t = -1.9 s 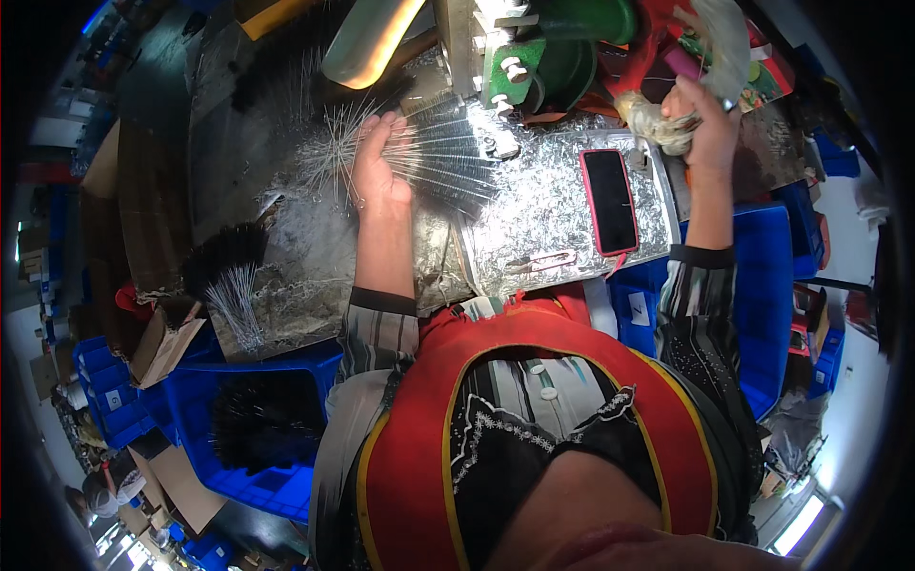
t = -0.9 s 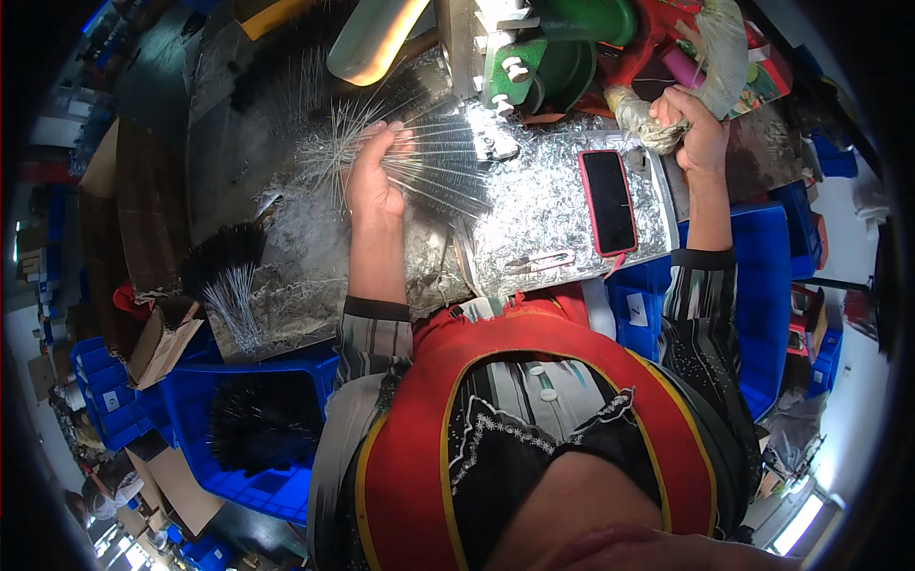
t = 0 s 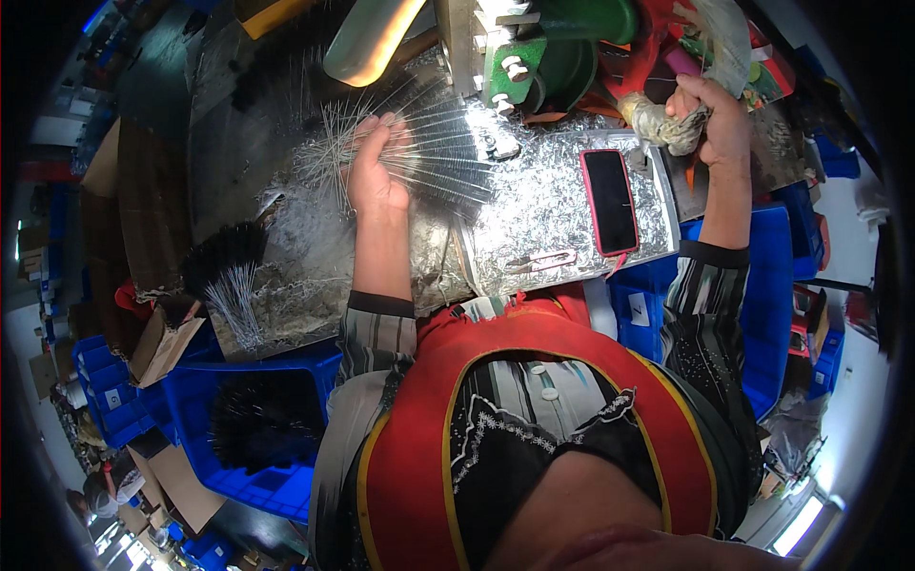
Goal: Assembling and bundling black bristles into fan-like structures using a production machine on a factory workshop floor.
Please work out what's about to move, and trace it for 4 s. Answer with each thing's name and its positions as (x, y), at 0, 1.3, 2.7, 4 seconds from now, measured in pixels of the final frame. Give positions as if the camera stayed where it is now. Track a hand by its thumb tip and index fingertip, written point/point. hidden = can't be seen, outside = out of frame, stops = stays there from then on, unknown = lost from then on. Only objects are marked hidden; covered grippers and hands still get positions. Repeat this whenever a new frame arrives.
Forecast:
left hand: (385, 129)/(374, 119) (382, 124)/(371, 118) (382, 132)/(374, 124) (409, 139)/(403, 132)
right hand: (682, 75)/(692, 101) (670, 89)/(678, 119) (673, 85)/(678, 104) (654, 101)/(652, 109)

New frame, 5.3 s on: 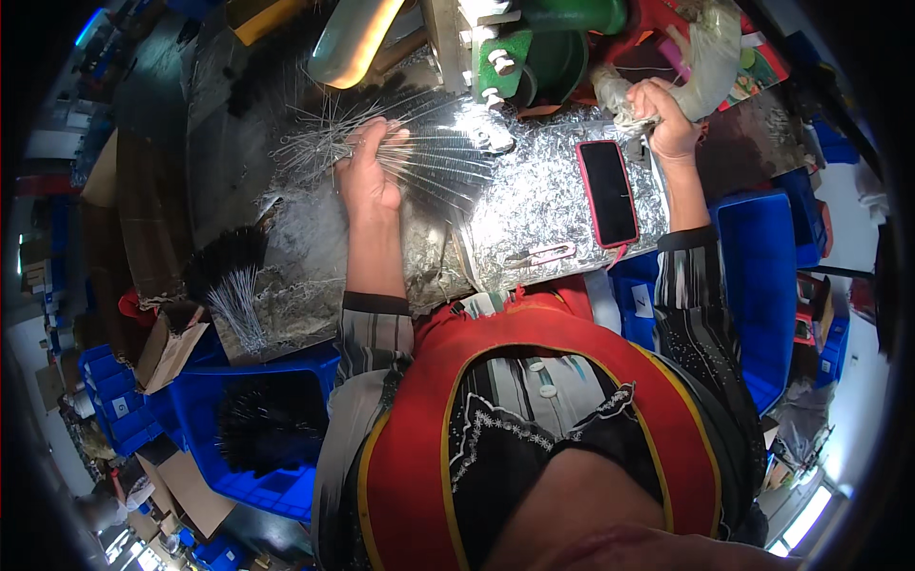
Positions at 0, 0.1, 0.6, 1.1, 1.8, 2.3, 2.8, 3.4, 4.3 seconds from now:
left hand: (385, 127)/(380, 123) (381, 128)/(376, 125) (376, 128)/(371, 126) (381, 125)/(377, 121) (380, 122)/(375, 116) (376, 121)/(372, 116) (409, 139)/(404, 130) (390, 126)/(376, 120) (381, 121)/(369, 116)
right hand: (655, 84)/(657, 102) (662, 78)/(667, 97) (660, 78)/(660, 90) (667, 70)/(673, 92) (657, 84)/(657, 97) (677, 61)/(687, 87) (648, 86)/(644, 98) (672, 62)/(684, 91) (669, 67)/(675, 89)

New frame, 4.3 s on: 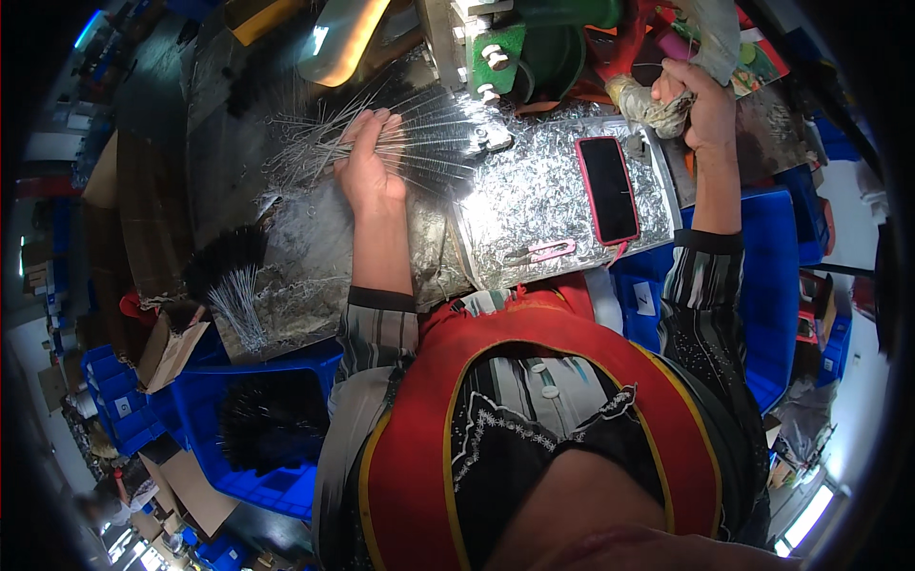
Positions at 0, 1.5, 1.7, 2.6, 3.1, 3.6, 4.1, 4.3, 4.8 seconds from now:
left hand: (383, 115)/(371, 110) (398, 117)/(386, 108) (387, 118)/(374, 110) (375, 117)/(364, 112) (379, 116)/(365, 109) (392, 111)/(382, 107) (396, 98)/(378, 92) (395, 97)/(377, 93) (410, 113)/(396, 103)

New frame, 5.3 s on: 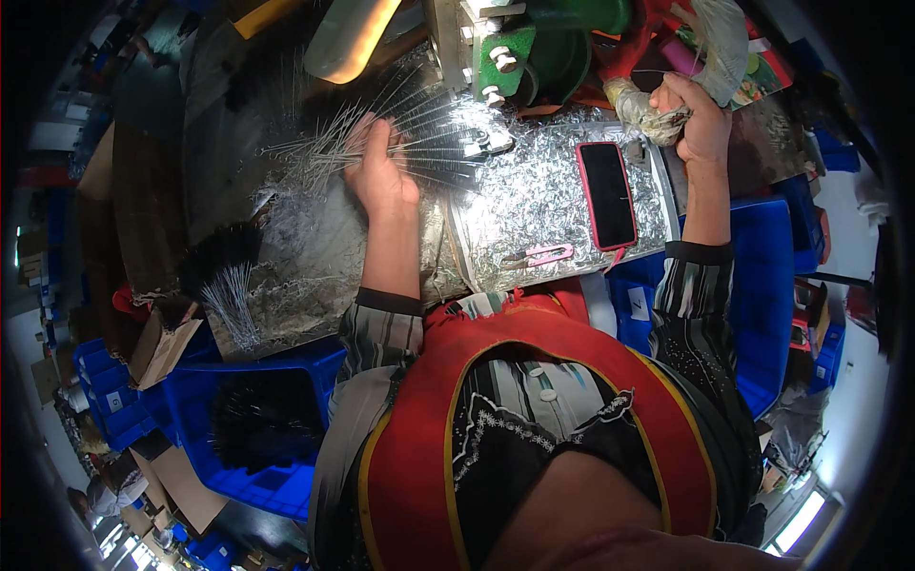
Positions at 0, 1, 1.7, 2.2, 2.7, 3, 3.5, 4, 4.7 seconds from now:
left hand: (384, 123)/(371, 114) (386, 111)/(376, 108) (394, 108)/(387, 102) (392, 104)/(382, 100) (402, 116)/(396, 109) (404, 116)/(397, 110) (402, 112)/(397, 107) (415, 119)/(410, 114) (384, 126)/(378, 123)

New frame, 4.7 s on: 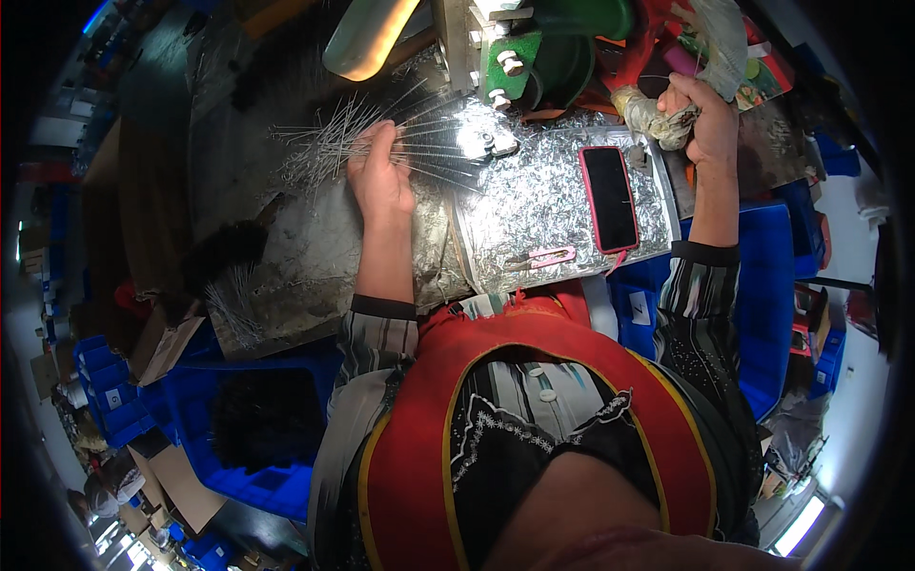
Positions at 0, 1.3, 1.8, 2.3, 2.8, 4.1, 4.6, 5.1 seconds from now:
bunch of black wire-stem brushes: (395, 140) (403, 133) (401, 133) (401, 130) (404, 124) (398, 126) stops
left hand: (391, 127)/(385, 124) (395, 113)/(389, 109) (392, 112)/(387, 108) (398, 106)/(393, 102) (399, 105)/(390, 99) (399, 115)/(392, 111) (401, 113)/(392, 107) (402, 108)/(391, 103)
right hand: (676, 74)/(686, 102) (674, 76)/(679, 99) (662, 85)/(667, 111) (676, 78)/(680, 96) (663, 88)/(663, 102) (671, 77)/(679, 106) (663, 92)/(660, 102) (684, 66)/(690, 86)

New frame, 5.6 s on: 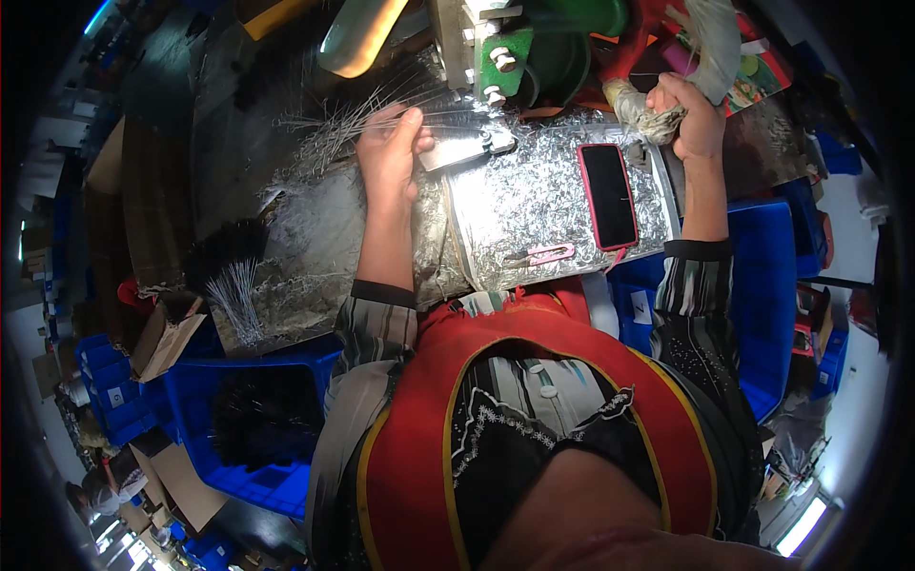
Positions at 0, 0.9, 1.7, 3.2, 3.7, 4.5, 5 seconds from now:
bunch of black wire-stem brushes: (395, 118) (381, 125) (388, 121) (378, 118) (383, 122) (347, 138) (347, 138)
left hand: (414, 112)/(403, 109) (394, 123)/(382, 118) (400, 111)/(393, 111) (386, 111)/(381, 110) (388, 109)/(383, 109) (358, 142)/(367, 142) (335, 182)/(312, 164)
right hand: (664, 79)/(669, 97) (673, 65)/(688, 94) (677, 64)/(686, 86) (659, 86)/(665, 114) (670, 72)/(680, 101) (648, 95)/(646, 100) (413, 235)/(427, 221)

